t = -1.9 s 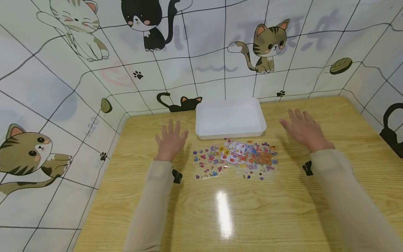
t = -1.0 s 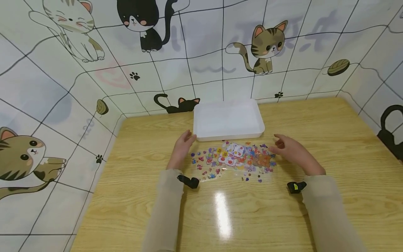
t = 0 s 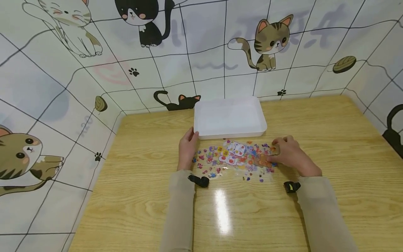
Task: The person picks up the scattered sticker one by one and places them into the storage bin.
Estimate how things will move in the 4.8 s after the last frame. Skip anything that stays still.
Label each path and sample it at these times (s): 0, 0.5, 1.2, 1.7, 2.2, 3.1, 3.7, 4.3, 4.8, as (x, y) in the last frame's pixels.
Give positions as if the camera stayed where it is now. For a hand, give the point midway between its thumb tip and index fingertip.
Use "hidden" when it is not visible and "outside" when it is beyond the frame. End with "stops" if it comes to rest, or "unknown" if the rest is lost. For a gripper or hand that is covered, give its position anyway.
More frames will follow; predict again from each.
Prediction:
clear sticker sheet with bear and white cat: (246, 155) (248, 154) (250, 153) (254, 151) (255, 154) (257, 159) (256, 157) (257, 159) (255, 156)
right hand: (272, 151) (273, 153) (275, 148) (279, 148) (278, 146) (279, 151) (280, 151) (281, 153) (281, 149)

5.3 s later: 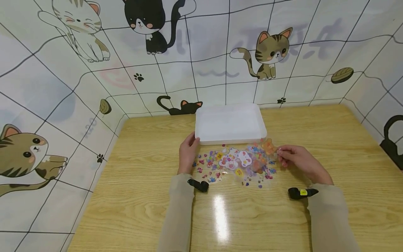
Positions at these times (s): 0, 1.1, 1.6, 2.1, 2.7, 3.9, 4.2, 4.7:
clear sticker sheet with bear and white cat: (254, 155) (244, 145) (244, 136) (243, 129) (238, 122) (223, 118) (220, 119) (219, 120)
right hand: (281, 152) (272, 147) (271, 139) (270, 132) (264, 127) (246, 119) (242, 119) (240, 120)

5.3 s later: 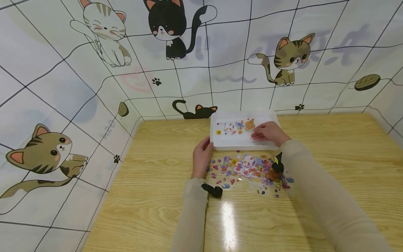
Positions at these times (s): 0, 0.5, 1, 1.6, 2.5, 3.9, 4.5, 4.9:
right hand: (257, 130) (258, 133) (258, 134) (262, 134) (265, 132) (287, 142) (291, 146) (294, 147)

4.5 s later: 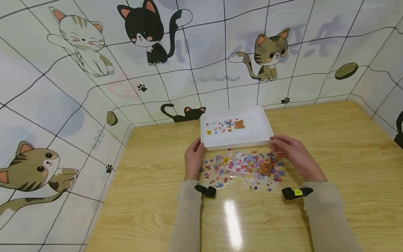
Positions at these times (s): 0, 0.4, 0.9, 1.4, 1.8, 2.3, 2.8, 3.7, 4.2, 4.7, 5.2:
right hand: (277, 140) (280, 141) (280, 147) (272, 157) (273, 158) (274, 159) (274, 159) (274, 154) (275, 152) (277, 151) (275, 155)

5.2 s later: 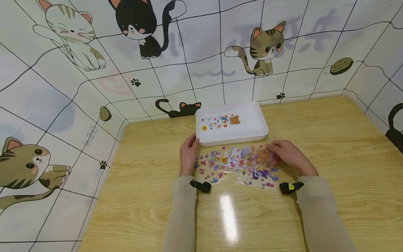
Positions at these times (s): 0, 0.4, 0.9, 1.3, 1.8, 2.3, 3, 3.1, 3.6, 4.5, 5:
clear sticker sheet with bear and white cat: (246, 156) (245, 156) (244, 158) (243, 156) (244, 156) (243, 155) (240, 152) (240, 150) (237, 145) (234, 134) (234, 130)
right hand: (270, 150) (268, 149) (267, 153) (268, 153) (269, 150) (268, 148) (269, 147) (269, 146) (265, 142) (264, 132) (262, 131)

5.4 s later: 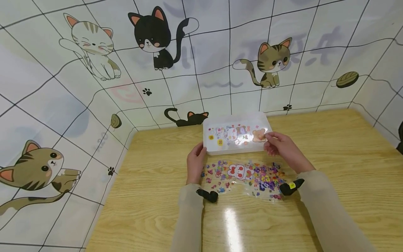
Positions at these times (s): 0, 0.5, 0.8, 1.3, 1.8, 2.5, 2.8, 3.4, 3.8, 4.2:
clear sticker sheet with bear and white cat: (241, 137) (240, 132) (238, 129) (234, 128) (230, 127) (228, 129) stops
right hand: (269, 138) (267, 132) (265, 128) (260, 126) (254, 124) (250, 123) (250, 125) (249, 127) (250, 128) (250, 130)

